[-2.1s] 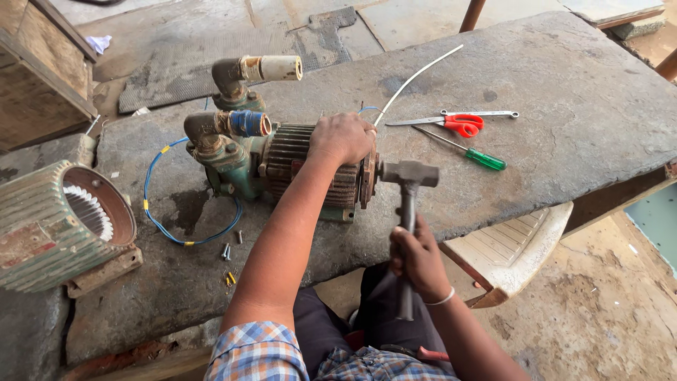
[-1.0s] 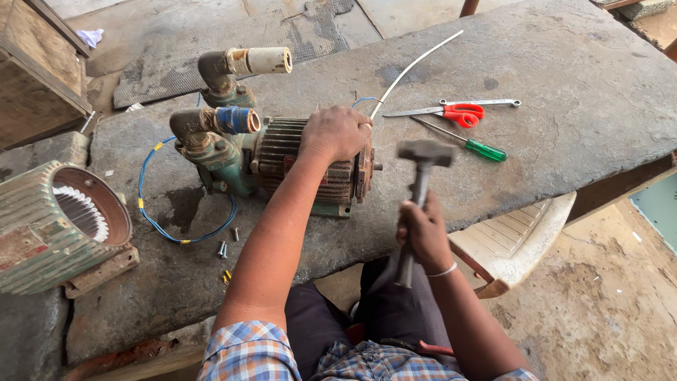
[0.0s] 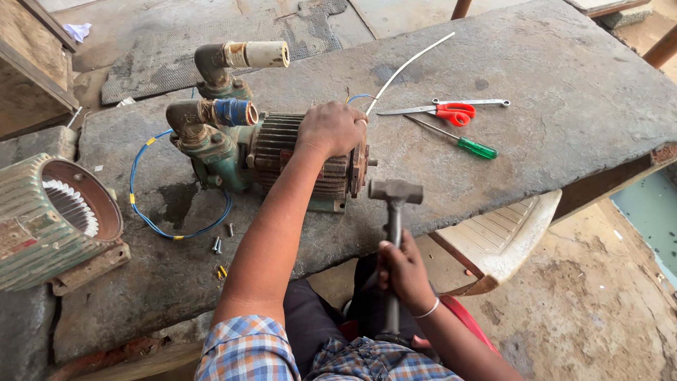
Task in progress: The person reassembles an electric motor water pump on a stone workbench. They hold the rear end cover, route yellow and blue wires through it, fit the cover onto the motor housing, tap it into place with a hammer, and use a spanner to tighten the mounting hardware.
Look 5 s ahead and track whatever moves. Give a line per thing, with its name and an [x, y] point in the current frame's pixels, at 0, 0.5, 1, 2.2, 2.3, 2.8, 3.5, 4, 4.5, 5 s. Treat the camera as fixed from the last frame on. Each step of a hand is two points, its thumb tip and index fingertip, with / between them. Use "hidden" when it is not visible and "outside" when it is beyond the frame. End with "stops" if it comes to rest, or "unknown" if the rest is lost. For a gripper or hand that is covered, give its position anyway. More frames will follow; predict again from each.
metal hammer: [395, 231] [395, 205] [397, 190] [413, 186] [427, 180] stops
short steel bolt: [230, 229] [230, 229] [230, 229] [230, 229] [230, 229] [230, 229] [305, 196] [363, 171] [354, 172] [356, 174]
bunch of steel bolts: [217, 244] [217, 244] [217, 244] [217, 244] [217, 244] [214, 245] [195, 255] [170, 254] hidden hidden
left hand: [361, 122]/[366, 122] [360, 122]/[365, 122] [360, 122]/[365, 122] [365, 117]/[366, 114] [362, 105]/[370, 91] [210, 239]/[207, 235] [195, 258]/[192, 250] [154, 252]/[163, 245] [299, 179]/[311, 174] [367, 128]/[363, 126]
right hand: [377, 245]/[380, 239] [385, 213]/[394, 210] [386, 200]/[393, 193] [403, 203]/[411, 195] [421, 198]/[424, 188] [419, 191]/[420, 180] [274, 249]/[265, 242] [367, 175]/[366, 168] [359, 176]/[362, 167] [360, 180]/[359, 171]

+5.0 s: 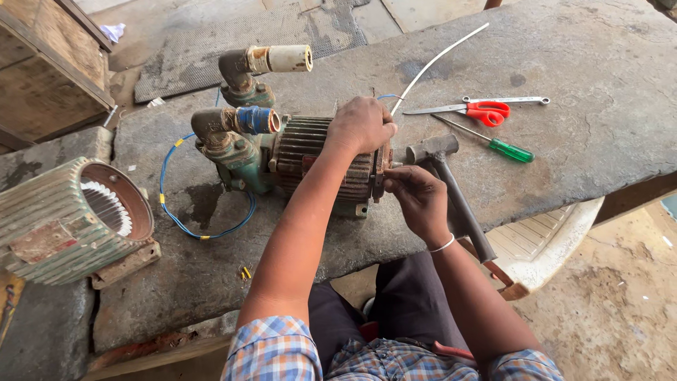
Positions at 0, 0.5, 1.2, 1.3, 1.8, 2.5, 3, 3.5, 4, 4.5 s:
left hand: [394, 129]/[390, 127] [395, 127]/[388, 127] [373, 89]/[374, 80] [359, 84]/[359, 72] [388, 87]/[401, 64] [344, 90]/[354, 83] [346, 89]/[355, 88] [376, 111]/[386, 115] stops
right hand: [386, 184]/[385, 174] [385, 181]/[386, 173] [385, 173]/[392, 174] [387, 170]/[392, 178] [395, 110]/[400, 98] [389, 128]/[387, 121] stops

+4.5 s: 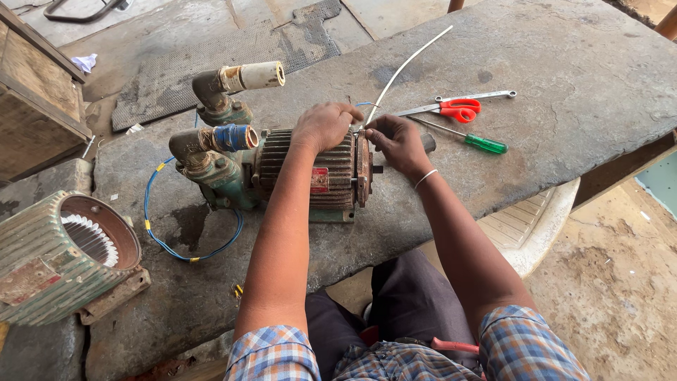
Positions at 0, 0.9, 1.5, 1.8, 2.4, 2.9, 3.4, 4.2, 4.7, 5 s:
bunch of steel bolts: hidden hidden hidden [318, 103] [351, 142] [380, 177] [359, 132] stops
left hand: [348, 118]/[360, 121] [302, 104]/[319, 90] [315, 99]/[310, 70] [322, 101]/[326, 75] [326, 115]/[326, 96] [382, 180]/[388, 154] [378, 135]/[373, 125] [365, 138]/[366, 135] stops
right hand: [364, 131]/[365, 129] [364, 132]/[367, 135] [360, 130]/[361, 130] [363, 129]/[363, 127] [363, 124]/[363, 123] [392, 186]/[389, 174] [374, 207]/[373, 202] [367, 213]/[368, 203] stops

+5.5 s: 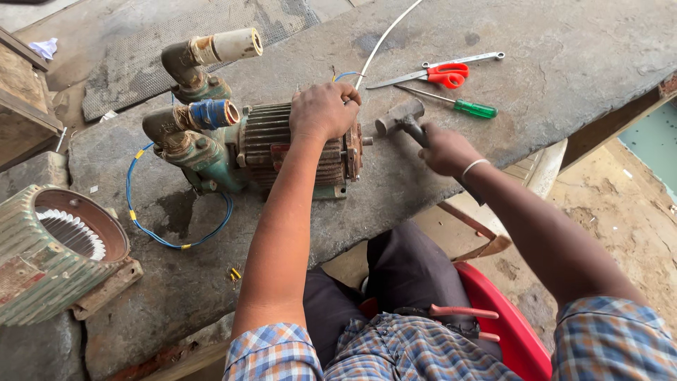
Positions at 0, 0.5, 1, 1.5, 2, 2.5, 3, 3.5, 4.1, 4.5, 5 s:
metal hammer: [431, 146] [403, 185] [403, 189] [399, 186] [422, 181] [395, 181] [436, 166] [453, 147] stops
left hand: [352, 105]/[357, 102] [351, 103]/[355, 104] [353, 104]/[354, 103] [351, 102]/[353, 101] [350, 102]/[353, 105] [349, 100]/[351, 104] [349, 103]/[352, 105] [347, 109]/[346, 101] [343, 106]/[346, 99] [354, 96]/[350, 91] [347, 90]/[343, 92]
right hand: [419, 154]/[425, 133] [413, 177]/[392, 190] [413, 184]/[395, 195] [401, 183]/[391, 201] [416, 174]/[402, 190] [394, 174]/[387, 194] [422, 167]/[432, 164] [378, 183]/[371, 162] [355, 183]/[360, 178] stops

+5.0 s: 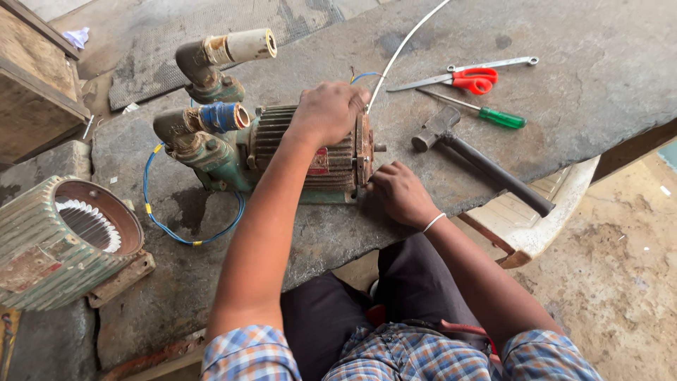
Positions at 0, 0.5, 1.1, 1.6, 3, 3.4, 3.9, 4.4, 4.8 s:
left hand: [365, 93]/[361, 94] [354, 81]/[348, 82] [356, 81]/[351, 84] [357, 82]/[352, 85] [380, 140]/[380, 130] [379, 95]/[368, 88] [376, 98]/[374, 86] [379, 94]/[373, 83] [374, 93]/[373, 90]

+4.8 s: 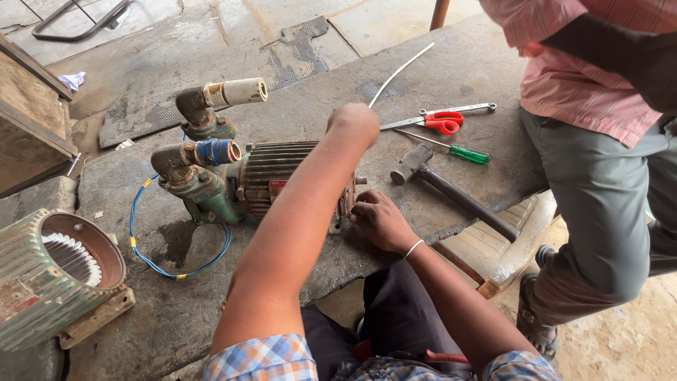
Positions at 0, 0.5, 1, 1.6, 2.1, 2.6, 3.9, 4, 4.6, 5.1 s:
metal hammer: [447, 190] [446, 191] [390, 206] [382, 198] [437, 203] [450, 234] [396, 210] [414, 218] [422, 223] [417, 196]
left hand: [355, 134]/[354, 131] [328, 134]/[321, 139] [325, 141]/[319, 139] [319, 141]/[313, 145] [319, 137]/[315, 145] [318, 137]/[313, 146] [315, 138]/[310, 142] [317, 138]/[311, 143] [316, 143]/[309, 145] [312, 142]/[307, 145]
right hand: [352, 219]/[355, 212] [432, 190]/[445, 178] [400, 194]/[380, 206] [387, 187]/[378, 202] [442, 185]/[422, 202] [446, 224]/[427, 231] [400, 205]/[392, 222] [425, 208]/[412, 224] [435, 208]/[417, 225] [430, 180]/[413, 194]

